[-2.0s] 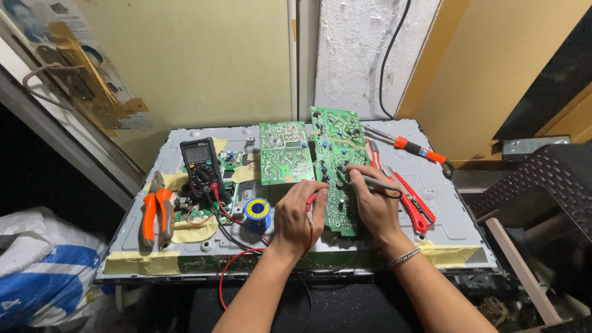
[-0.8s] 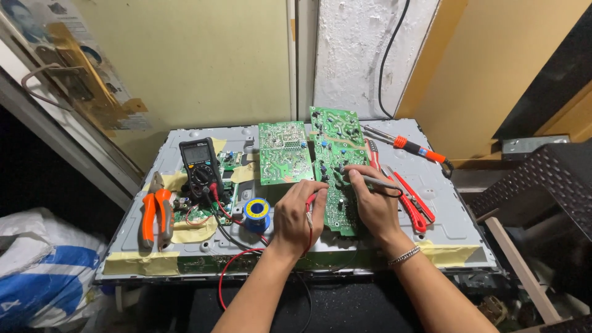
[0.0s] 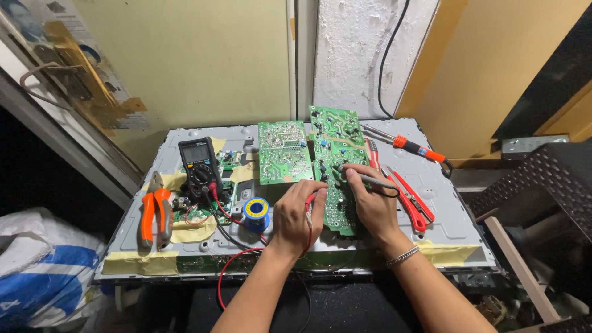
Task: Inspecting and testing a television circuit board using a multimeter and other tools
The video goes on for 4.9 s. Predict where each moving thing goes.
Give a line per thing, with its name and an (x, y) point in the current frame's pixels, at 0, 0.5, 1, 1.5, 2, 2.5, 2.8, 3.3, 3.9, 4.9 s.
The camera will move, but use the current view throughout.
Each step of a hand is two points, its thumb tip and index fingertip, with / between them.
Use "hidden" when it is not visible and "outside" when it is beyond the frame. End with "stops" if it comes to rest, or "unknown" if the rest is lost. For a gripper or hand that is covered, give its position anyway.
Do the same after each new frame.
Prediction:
right hand: (347, 168)/(340, 166) (351, 170)/(344, 170) (349, 169)/(341, 168) (352, 169)/(344, 167) (353, 169)/(346, 168) (353, 168)/(345, 167) (354, 168)/(346, 168) (355, 167)/(347, 169) (358, 166)/(355, 159) (359, 163)/(353, 154)

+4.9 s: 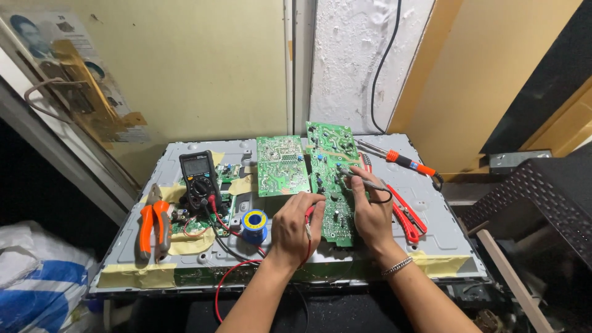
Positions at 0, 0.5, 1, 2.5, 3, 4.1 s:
grey multimeter probe with black lead: (366, 182) (369, 180) (368, 180) (375, 178) stops
right hand: (354, 177)/(348, 168) (362, 172)/(354, 163) (358, 174)/(352, 166) (367, 174)/(359, 165) (369, 174)/(360, 167) (372, 173)/(364, 162)

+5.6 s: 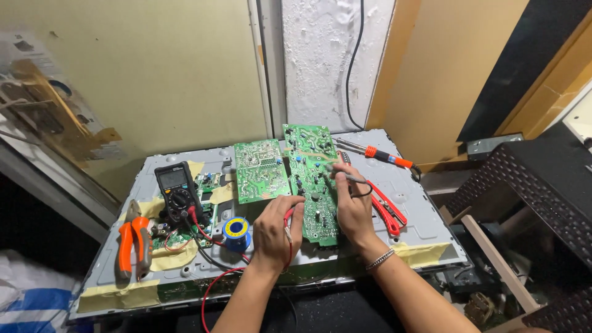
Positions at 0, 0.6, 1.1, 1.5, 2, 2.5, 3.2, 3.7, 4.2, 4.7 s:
long green circuit board: (314, 182) (314, 182) (314, 182) (314, 182) (314, 182) (318, 193) (319, 176) (346, 154) (265, 186) (267, 163)
red multimeter probe: (290, 212) (290, 213) (294, 222) (185, 315) (208, 332) outside outside (237, 331) hidden hidden
grey multimeter probe with black lead: (349, 177) (348, 179) (340, 189) (307, 215) (258, 260) (258, 260) (258, 260) (258, 260) hidden hidden
orange-handled brush: hidden hidden hidden hidden hidden hidden hidden (333, 198) (333, 198) (322, 174)
left hand: (301, 203)/(304, 203) (300, 204)/(303, 203) (304, 210)/(302, 206) (200, 299)/(206, 285) (216, 321)/(213, 303) outside/(225, 313) outside/(215, 321) outside/(230, 302) (258, 197)/(277, 185) (268, 186)/(263, 185)
right hand: (338, 173)/(329, 167) (336, 173)/(328, 170) (329, 182)/(325, 177) (299, 224)/(301, 191) (287, 270)/(253, 240) (316, 256)/(313, 235) (342, 219)/(333, 192) (387, 205)/(382, 184) (288, 270)/(276, 249) (317, 203)/(323, 183)

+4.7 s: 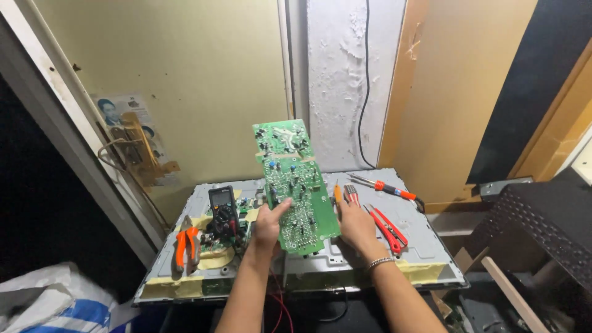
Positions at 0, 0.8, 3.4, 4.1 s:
long green circuit board: (294, 187) (318, 198) (322, 180) (316, 188)
orange-handled brush: (338, 197) (368, 202) hidden (355, 208)
left hand: (294, 202)/(291, 202) (321, 209)/(318, 214) (300, 205)/(296, 202) (298, 209)/(298, 206)
right hand: (334, 221)/(339, 205) (352, 195)/(355, 186) unknown

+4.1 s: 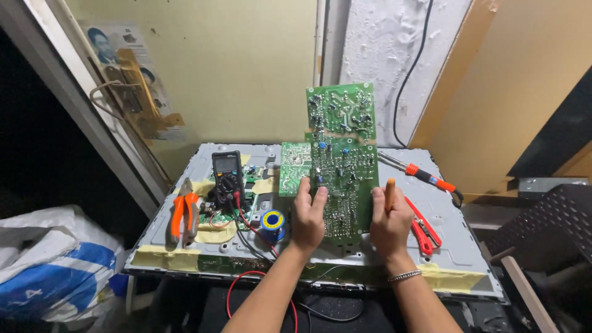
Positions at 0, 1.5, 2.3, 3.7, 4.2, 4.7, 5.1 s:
long green circuit board: (343, 165) (328, 163) (334, 164) (336, 166) (335, 165) (343, 171) (366, 178)
orange-handled brush: (389, 195) (405, 208) (385, 189) (387, 188) (390, 189) (394, 182) (414, 178)
left hand: (323, 190)/(321, 185) (299, 184)/(311, 197) (321, 185)/(318, 196) (324, 187)/(318, 198) (322, 187)/(317, 198) (327, 189)/(327, 194) (326, 185)/(327, 181)
right hand: (377, 192)/(375, 201) (391, 190)/(380, 195) (369, 191)/(365, 205) (372, 190)/(369, 207) (377, 189)/(372, 208) (377, 185)/(376, 187) (392, 185)/(388, 189)

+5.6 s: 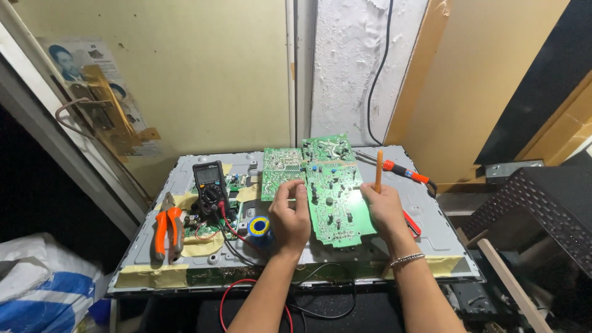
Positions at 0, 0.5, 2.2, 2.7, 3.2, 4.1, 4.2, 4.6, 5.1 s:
red multimeter probe: hidden hidden (248, 329) (248, 329) (248, 329) (235, 323) (263, 316) (323, 303) (287, 203)
grey multimeter probe with black lead: hidden hidden (278, 255) (278, 255) (278, 255) (354, 241) (349, 234) (347, 236) (395, 182)
orange-handled brush: (378, 174) (379, 174) (371, 204) stops
left hand: (298, 186)/(303, 184) (320, 196)/(317, 193) unknown
right hand: (361, 189)/(361, 197) (363, 187)/(361, 184) (379, 182)/(375, 174) (354, 168)/(351, 166) (304, 243)/(299, 235) (341, 260)/(342, 258) (327, 278)/(327, 269) (338, 271)/(339, 267) (415, 189)/(415, 175)

